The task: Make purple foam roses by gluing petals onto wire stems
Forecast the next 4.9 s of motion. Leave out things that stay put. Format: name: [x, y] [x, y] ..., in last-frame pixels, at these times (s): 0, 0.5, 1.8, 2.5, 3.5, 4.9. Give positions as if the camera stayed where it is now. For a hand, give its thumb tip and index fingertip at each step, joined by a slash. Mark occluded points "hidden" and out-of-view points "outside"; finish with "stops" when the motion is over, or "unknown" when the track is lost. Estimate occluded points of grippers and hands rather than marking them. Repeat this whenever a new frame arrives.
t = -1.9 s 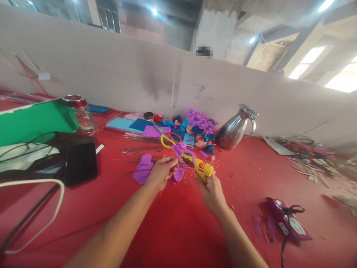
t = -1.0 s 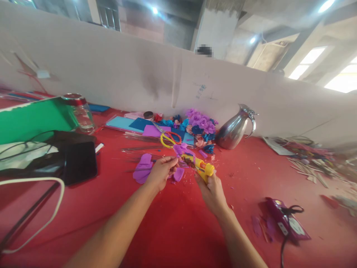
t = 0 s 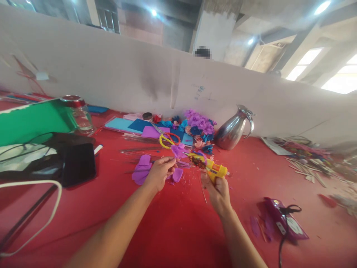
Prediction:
yellow hot glue gun: [212, 167] [227, 161] [242, 172] stops
purple foam rose on wire stem: [178, 151] [177, 149] [187, 153] [184, 154] stops
left hand: [180, 159]/[178, 162] [178, 157]/[176, 159] [184, 165]/[184, 164] [182, 160]/[179, 160] [183, 162]/[182, 162] [187, 166]/[185, 165]
right hand: [204, 173]/[202, 175] [218, 167]/[219, 168] [187, 162]/[186, 164] [184, 163]/[183, 164] [184, 165]/[182, 165] [186, 166]/[183, 163]

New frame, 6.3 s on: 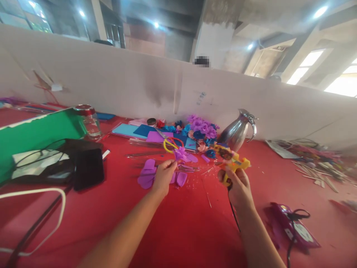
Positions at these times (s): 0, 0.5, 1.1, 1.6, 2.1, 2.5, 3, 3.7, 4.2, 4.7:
yellow hot glue gun: [234, 163] [203, 172] [199, 176] [217, 169] [234, 175] [245, 178] stops
purple foam rose on wire stem: [181, 155] [183, 156] [184, 156] [185, 156] [182, 153] [185, 154] [192, 157] [188, 159] [188, 160] [187, 170]
left hand: [179, 162]/[180, 164] [181, 163]/[183, 165] [181, 164]/[184, 165] [181, 163]/[183, 164] [183, 161]/[183, 164] [187, 164]/[186, 168] [190, 170]/[191, 169] [185, 164]/[183, 164] [188, 168]/[188, 166] [188, 172]/[187, 171]
right hand: [226, 167]/[223, 166] [200, 179]/[198, 172] [199, 181]/[197, 173] [212, 175]/[210, 176] unknown

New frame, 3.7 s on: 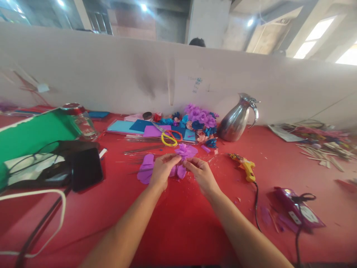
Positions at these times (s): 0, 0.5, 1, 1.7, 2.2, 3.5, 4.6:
purple foam rose on wire stem: [185, 152] [185, 153] [184, 163] [178, 161] [182, 163] [186, 153] [181, 163]
left hand: [182, 157]/[181, 157] [186, 161]/[185, 158] [185, 165]/[184, 164] [181, 164]/[176, 167] [183, 168]/[179, 170] [185, 162]/[182, 161] [186, 168]/[185, 161]
right hand: [183, 161]/[180, 163] [184, 162]/[181, 162] [189, 165]/[186, 168] [202, 153]/[194, 157] [205, 149]/[195, 154] [183, 163]/[182, 166] [182, 167]/[180, 168]

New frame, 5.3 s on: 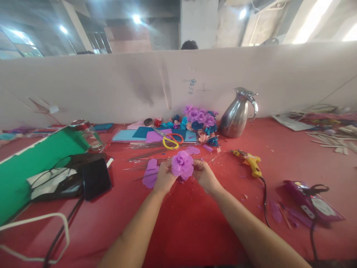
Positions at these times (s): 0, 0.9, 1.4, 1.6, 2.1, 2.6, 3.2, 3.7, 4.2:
purple foam rose on wire stem: [182, 165] [181, 163] [182, 158] [181, 160] [182, 165] [182, 164] [163, 149] [150, 154] [139, 159]
right hand: [182, 170]/[180, 170] [182, 169]/[179, 173] [182, 167]/[180, 168] [181, 168]/[179, 168] [189, 168]/[184, 172] [193, 166]/[187, 161] [197, 155]/[194, 161] [187, 169]/[185, 170] [182, 174]/[179, 175]

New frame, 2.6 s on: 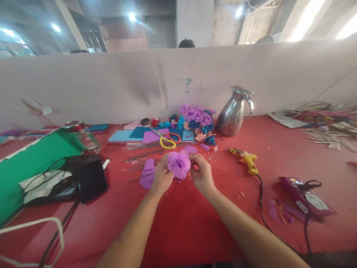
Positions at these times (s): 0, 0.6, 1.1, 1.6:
purple foam rose on wire stem: [178, 164] [160, 149] [146, 155] [135, 160]
left hand: [182, 166]/[180, 167] [167, 153]/[165, 157] unknown
right hand: [189, 166]/[184, 161] [193, 155]/[190, 160] [184, 168]/[182, 170] [179, 174]/[176, 175]

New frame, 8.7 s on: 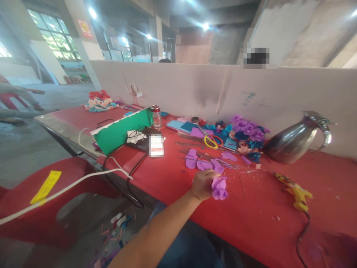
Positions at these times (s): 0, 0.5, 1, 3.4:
yellow hot glue gun: [297, 194] [297, 194] [297, 194] [296, 182]
purple foam rose on wire stem: [219, 188] [220, 187] [211, 162] [223, 155]
purple foam petal: hidden hidden [227, 163] [233, 176]
left hand: [223, 182]/[223, 180] [224, 184]/[225, 180] [219, 160]/[216, 163] [236, 171]/[229, 168]

